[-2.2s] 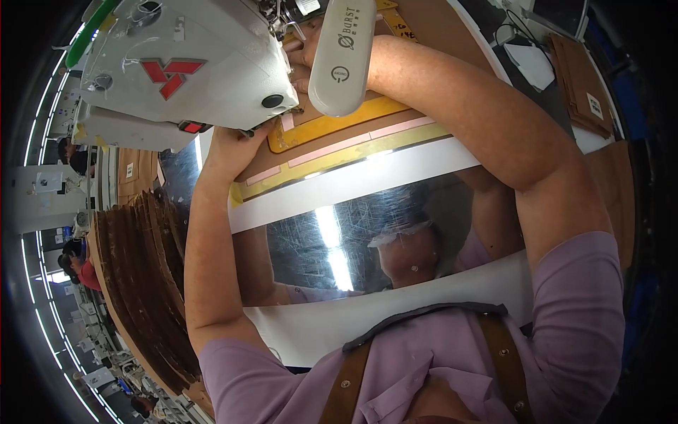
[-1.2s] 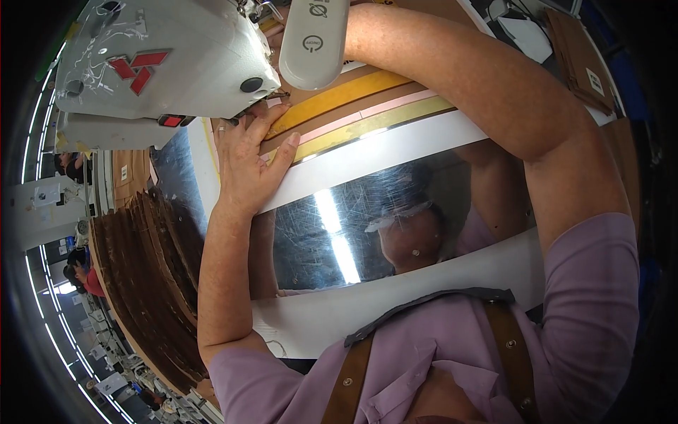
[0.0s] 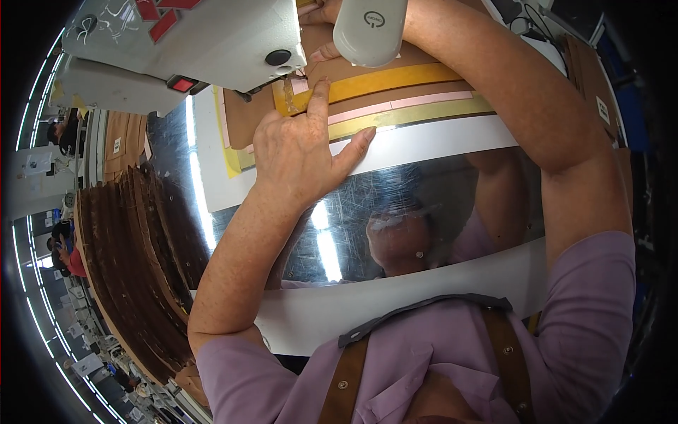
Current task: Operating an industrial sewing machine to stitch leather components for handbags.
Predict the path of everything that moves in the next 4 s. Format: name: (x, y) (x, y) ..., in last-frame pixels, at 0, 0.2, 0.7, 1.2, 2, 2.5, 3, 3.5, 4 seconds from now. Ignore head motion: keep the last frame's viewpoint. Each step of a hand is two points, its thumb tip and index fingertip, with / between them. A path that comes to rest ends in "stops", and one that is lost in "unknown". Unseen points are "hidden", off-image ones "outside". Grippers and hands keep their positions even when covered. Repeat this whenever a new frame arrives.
brown panel with labelled pocket: (344, 66) (346, 66) (365, 63) (367, 63) (365, 79) (376, 104) (385, 133) (387, 129) (403, 114)
left hand: (366, 131)/(316, 88) (367, 131)/(319, 86) (366, 130)/(313, 88) (365, 120)/(319, 80) (379, 156)/(334, 105) (389, 205)/(345, 135) (397, 244)/(365, 170) (380, 142)/(353, 87) (381, 142)/(362, 78)
right hand: (311, 53)/(299, 38) (312, 52)/(300, 37) (310, 50)/(298, 33) (311, 43)/(300, 26) (316, 51)/(309, 28) (338, 74)/(326, 48) (348, 113)/(348, 76) (378, 133)/(369, 88) (424, 137)/(423, 81)

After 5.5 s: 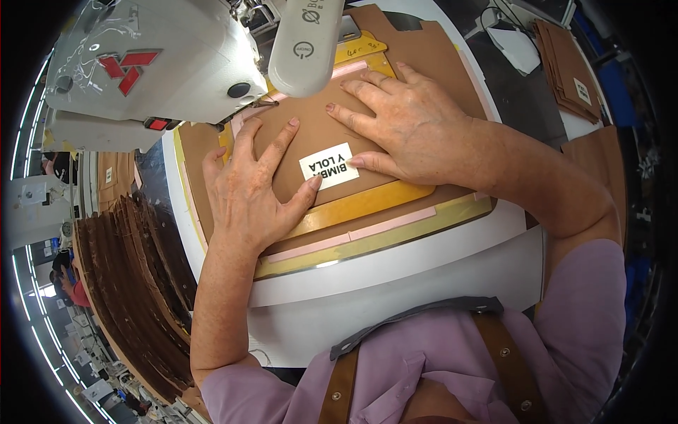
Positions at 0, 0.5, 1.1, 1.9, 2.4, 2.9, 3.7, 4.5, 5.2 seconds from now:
brown panel with labelled pocket: (318, 140) (279, 155) (273, 157) (272, 157) (267, 156) (265, 151) (254, 110) (246, 85) (234, 94)
left hand: (311, 182)/(294, 128) (268, 196)/(246, 142) (255, 189)/(235, 141) (301, 159)/(292, 109) (286, 168)/(282, 125) (284, 162)/(282, 127) (281, 155)/(281, 119) (253, 120)/(256, 95) (187, 202)/(173, 185)
right hand: (351, 156)/(339, 106) (317, 174)/(302, 121) (320, 176)/(309, 119) (345, 218)/(331, 186) (333, 220)/(320, 188) (326, 212)/(315, 178) (311, 161)/(288, 131) (301, 101)/(299, 81) (302, 109)/(294, 73)

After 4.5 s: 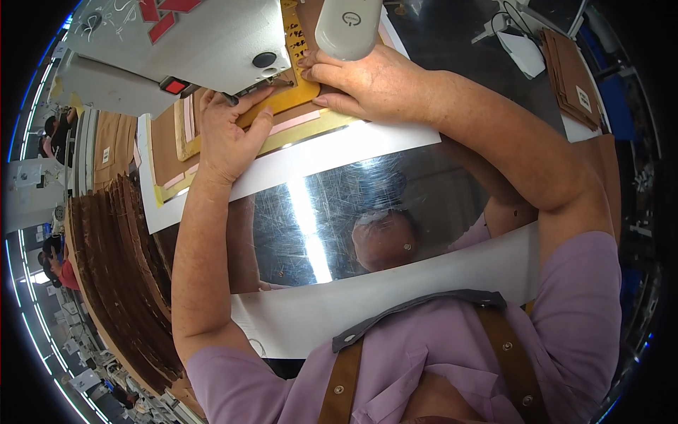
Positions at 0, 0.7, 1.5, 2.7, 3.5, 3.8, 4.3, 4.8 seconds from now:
brown panel with labelled pocket: (260, 79) (246, 84) (340, 37) (431, 181) (392, 248) (383, 228) (383, 185) (413, 164)
left hand: (266, 116)/(270, 90) (194, 196)/(181, 178) (236, 129)/(212, 111) (360, 298)/(364, 280) (129, 291)/(149, 238) (133, 241)/(170, 213) (173, 162)/(199, 153) (188, 111)/(218, 116)
right hand: (317, 99)/(316, 77) (318, 108)/(311, 69) (449, 48)/(457, 26) (556, 196)/(554, 175) unknown

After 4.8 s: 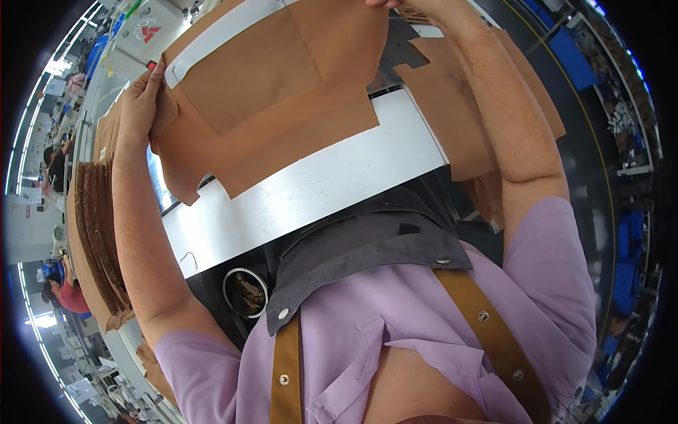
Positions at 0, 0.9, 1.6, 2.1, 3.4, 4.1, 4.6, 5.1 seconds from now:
brown panel with labelled pocket: (265, 85) (491, 97) (508, 74) stops
left hand: (159, 64)/(169, 74) (472, 161)/(482, 146) (249, 138)/(248, 135) (246, 123)/(247, 121) (272, 64)/(278, 65) (232, 80)/(224, 73) (257, 86)/(231, 72) (256, 85)/(231, 74)
right hand: outside (586, 107)/(580, 110) outside outside outside (284, 79)/(283, 52) (276, 82)/(278, 48) (274, 81)/(283, 45)

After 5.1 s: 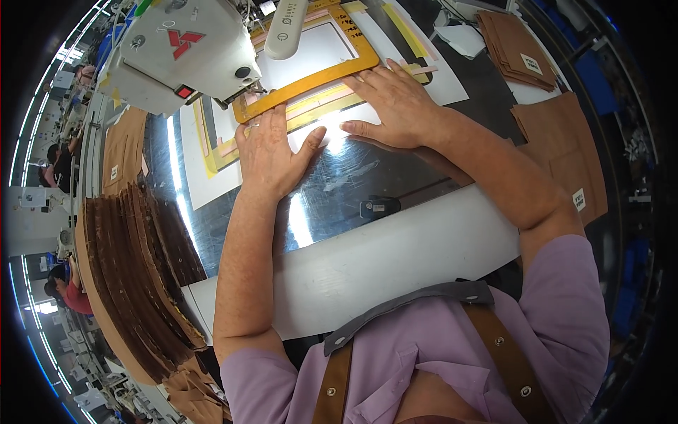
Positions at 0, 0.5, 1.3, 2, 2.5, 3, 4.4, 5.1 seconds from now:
plain brown panel: hidden (100, 306) (110, 334) (302, 222) (371, 215) (349, 200) (310, 54) (293, 57)
left hand: (320, 130)/(279, 103) (318, 123)/(269, 110) (91, 254)/(87, 256) (346, 258)/(334, 215) (285, 156)/(267, 129) (248, 141)/(243, 140) (194, 95)/(183, 85) (249, 149)/(216, 131)
right hand: (343, 129)/(349, 77) (355, 105)/(367, 66) (375, 65)/(389, 42) (403, 88)/(347, 98) (408, 95)/(401, 86) (393, 99)/(399, 98) (368, 2)/outside (421, 81)/(414, 48)

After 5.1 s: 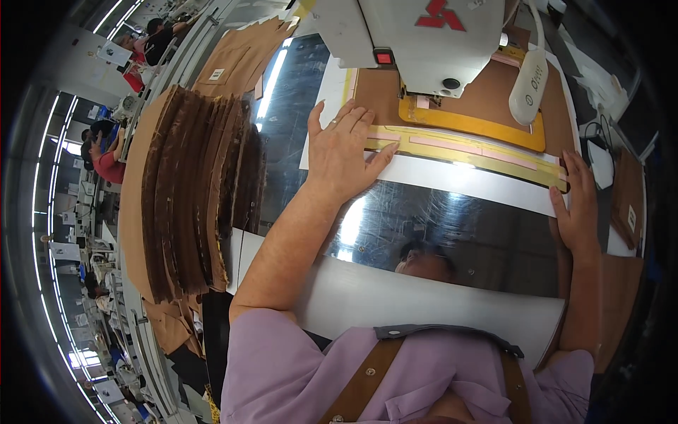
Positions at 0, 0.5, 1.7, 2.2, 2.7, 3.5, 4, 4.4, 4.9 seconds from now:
plain brown panel: (482, 95) (475, 101) (495, 103) (493, 101) (489, 99) (469, 105) (468, 106) (472, 104) (464, 106)
left hand: (391, 148)/(367, 108) (387, 152)/(375, 122) (363, 149)/(363, 123) (359, 146)/(355, 117) (362, 147)/(357, 118) (377, 150)/(363, 119) (386, 150)/(368, 120) (385, 149)/(366, 115) (383, 153)/(362, 118)
right hand: (558, 186)/(568, 154) (558, 187)/(564, 158) (554, 190)/(563, 167) (554, 188)/(564, 168) (559, 190)/(566, 170) (569, 191)/(572, 168) (572, 190)/(574, 168) stops

